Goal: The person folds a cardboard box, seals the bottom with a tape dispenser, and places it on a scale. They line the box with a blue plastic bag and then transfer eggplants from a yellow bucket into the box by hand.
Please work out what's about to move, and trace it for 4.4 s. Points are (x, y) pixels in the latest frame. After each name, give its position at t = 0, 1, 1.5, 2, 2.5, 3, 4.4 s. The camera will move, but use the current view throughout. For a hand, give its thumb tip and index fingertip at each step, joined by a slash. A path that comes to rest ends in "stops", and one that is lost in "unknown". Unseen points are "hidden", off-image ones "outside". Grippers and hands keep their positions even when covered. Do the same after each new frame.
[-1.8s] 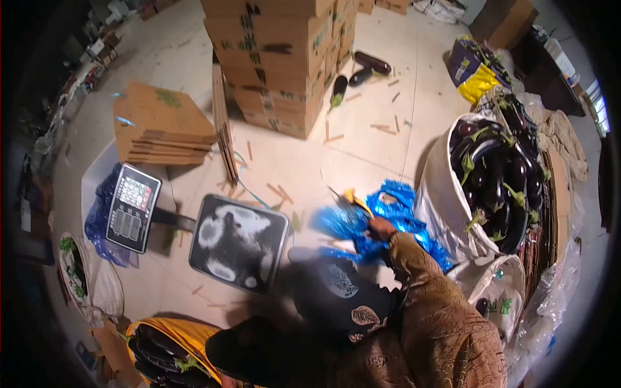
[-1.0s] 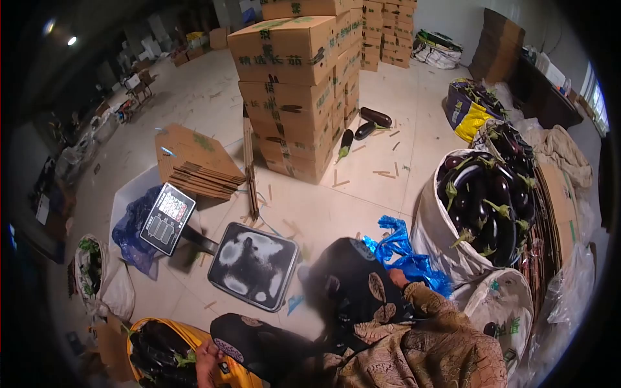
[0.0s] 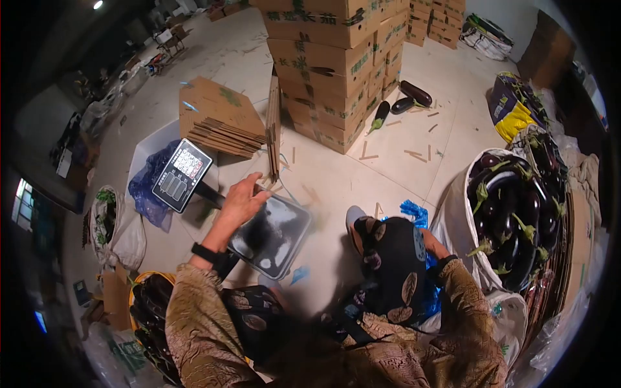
bundle of flattened cartons: (274, 131) (245, 126) (217, 161) (377, 149) (444, 179) (449, 177) (455, 168)
stack of packed cartons: (315, 78) (315, 78) (315, 78) (315, 78) (315, 78) (315, 78) (308, 42)
left hand: (268, 195)/(261, 177) (213, 127)/(209, 126) (154, 185)/(152, 171) (310, 176)/(308, 147) (420, 213)/(420, 205) (348, 196)/(350, 195) (337, 124)/(333, 113)
right hand: (408, 241)/(404, 236) (369, 223)/(366, 218) (369, 211)/(370, 198) (437, 155)/(448, 146) (451, 187)/(472, 170) (425, 159)/(434, 149) (337, 99)/(338, 102)

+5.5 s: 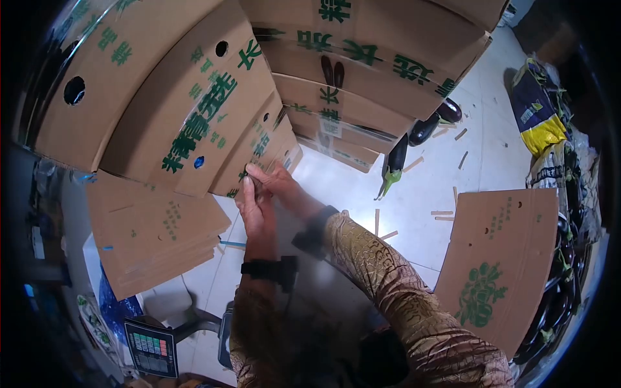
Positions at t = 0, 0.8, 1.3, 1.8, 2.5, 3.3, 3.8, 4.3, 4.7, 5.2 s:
bundle of flattened cartons: (498, 264) (498, 264) (498, 264) (498, 264) (500, 281) (510, 291) (503, 308) outside stops
cardboard box with green print: hidden hidden hidden hidden hidden hidden (484, 309) hidden hidden outside
stack of packed cartons: (180, 112) (181, 96) (168, 259) stops
left hand: (243, 182)/(248, 171) (221, 146)/(222, 149) (252, 225)/(256, 222) (296, 318)/(296, 305) (318, 351)/(320, 350) (502, 364)/(502, 318) (464, 338)/(462, 318) unknown
right hand: (250, 171)/(250, 159) (262, 189)/(276, 181) (344, 262)/(344, 252) (378, 257)/(379, 245) (537, 308)/(548, 297) (516, 335)/(514, 306) (521, 327)/(521, 308) unknown

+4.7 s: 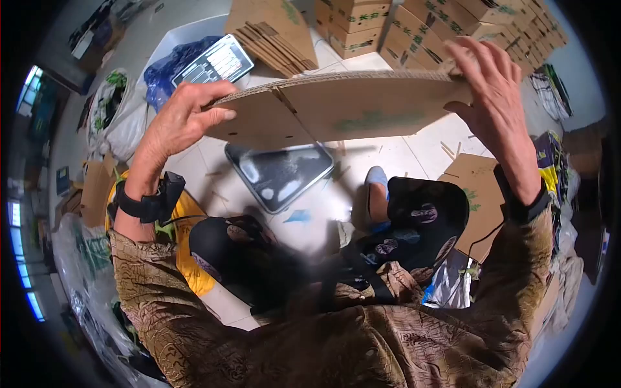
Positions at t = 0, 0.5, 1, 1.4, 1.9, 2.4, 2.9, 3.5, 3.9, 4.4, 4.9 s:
cardboard box with green print: (335, 109) (280, 139) (236, 160) (237, 162) (246, 170) (274, 157) (278, 153) (266, 151) (279, 142) (277, 131) (279, 125)
left hand: (230, 117)/(234, 100) (132, 15)/(134, 1) (166, 142)/(155, 119) (196, 109)/(192, 105) (183, 137)/(186, 118) (235, 164)/(237, 126) (220, 243)/(221, 240) (265, 219)/(262, 214) (200, 214)/(202, 205) (226, 166)/(222, 136) (221, 153)/(218, 127)
right hand: (462, 100)/(453, 44) (341, 141)/(351, 133) (319, 206)/(287, 173) (279, 209)/(279, 169) (296, 166)/(294, 151) (290, 133)/(266, 110) (269, 144)/(253, 123) (271, 155)/(248, 123) (270, 151)/(253, 122) (267, 148)/(254, 125) (355, 105)/(371, 86)

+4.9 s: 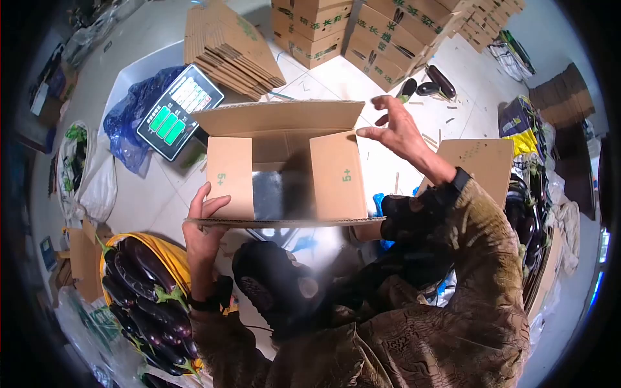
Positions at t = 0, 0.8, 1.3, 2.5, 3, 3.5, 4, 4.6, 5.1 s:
cardboard box with green print: (284, 170) (276, 189) (274, 185) (270, 186) (265, 183) (266, 185) (272, 188) stops
yellow tape dispenser: hidden hidden hidden (401, 230) (401, 230) (395, 221) (398, 223) (433, 216) (437, 197)
blue plastic bags: hidden hidden hidden (424, 247) (424, 247) (424, 247) (424, 247) (428, 243) (429, 234)
left hand: (227, 219)/(210, 184) (226, 201)/(190, 175) (217, 147)/(205, 128) (201, 158)/(200, 153) (199, 160)/(200, 158) stops
right hand: (360, 130)/(371, 104) (312, 195)/(305, 155) (311, 192)/(303, 171) (458, 224)/(456, 221) (414, 239)/(413, 239) (393, 233)/(398, 230) (395, 232)/(403, 227) (430, 216)/(439, 212) (437, 193)/(442, 194)

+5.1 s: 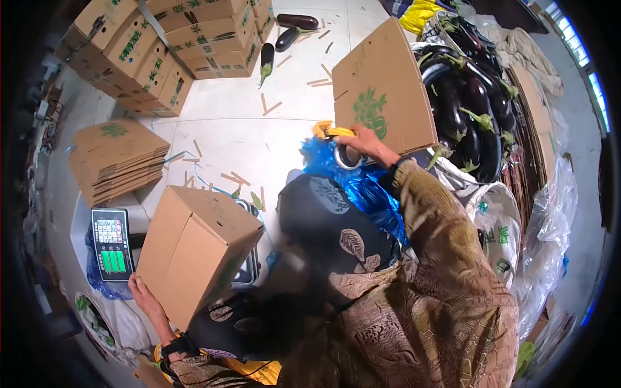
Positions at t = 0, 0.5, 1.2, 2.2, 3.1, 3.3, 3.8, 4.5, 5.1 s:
cardboard box with green print: (194, 250) (192, 251) (196, 256) (190, 260) (175, 286) stops
yellow tape dispenser: (340, 143) (298, 148) (283, 149) (110, 265) (137, 272) (140, 277) (138, 281) (147, 291) (142, 292)
blue plastic bags: (359, 184) (324, 171) (305, 174) (231, 209) stops
tape scrap with cardboard strips: hidden hidden hidden (96, 263) (121, 282) (118, 293) (126, 321) (157, 339) (178, 349)
left hand: (136, 278)/(139, 273) (136, 279)/(137, 274) (135, 277)/(136, 273) (143, 283)/(136, 278) (134, 295)/(142, 286) (127, 299)/(134, 293) (132, 318)/(137, 315) (131, 324)/(133, 322) (189, 350)/(190, 353)
right hand: (336, 139)/(349, 132) (294, 153)/(301, 136) (284, 149)/(288, 132) (135, 289)/(114, 244) (162, 284)/(137, 255) (164, 287)/(137, 258) (166, 293)/(134, 263) (161, 287)/(139, 275) (157, 290)/(134, 276)

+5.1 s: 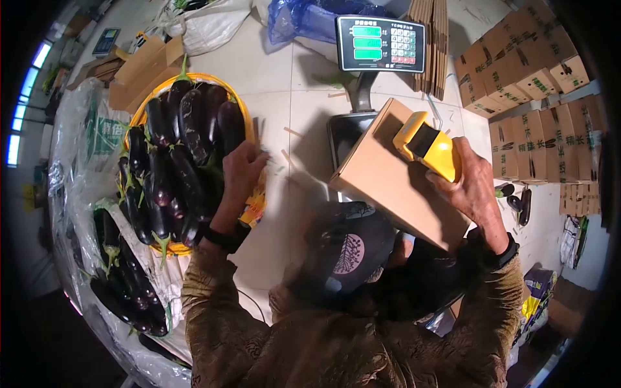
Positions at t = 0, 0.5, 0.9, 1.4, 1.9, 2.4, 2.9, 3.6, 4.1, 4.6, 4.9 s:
cardboard box with green print: (408, 179) (408, 179) (408, 179) (416, 176) (413, 177) (422, 178) (430, 185) (431, 180) (444, 178) (490, 185) (490, 185)
yellow tape dispenser: (429, 147) (435, 150) (440, 152) (474, 163) (479, 158) (518, 173) (502, 196) (514, 193) (513, 164) (512, 171) (529, 189)
left hand: (264, 155)/(256, 155) (247, 165)/(238, 142) (238, 155)/(224, 130) (386, 129)/(387, 113) (401, 115)/(404, 95) (413, 139)/(428, 121) (414, 120)/(418, 101) (408, 123)/(424, 111) (424, 133)/(440, 118) (499, 223)/(534, 201) (501, 220)/(524, 217)
right hand: (436, 177)/(452, 146) (440, 177)/(455, 151) (444, 180)/(461, 152) (471, 191)/(477, 153) (478, 187)/(481, 150) (514, 201)/(514, 163) (502, 207)/(494, 202) (505, 213)/(507, 171) (511, 189)/(496, 159) (507, 192)/(494, 171) (512, 205)/(505, 190)

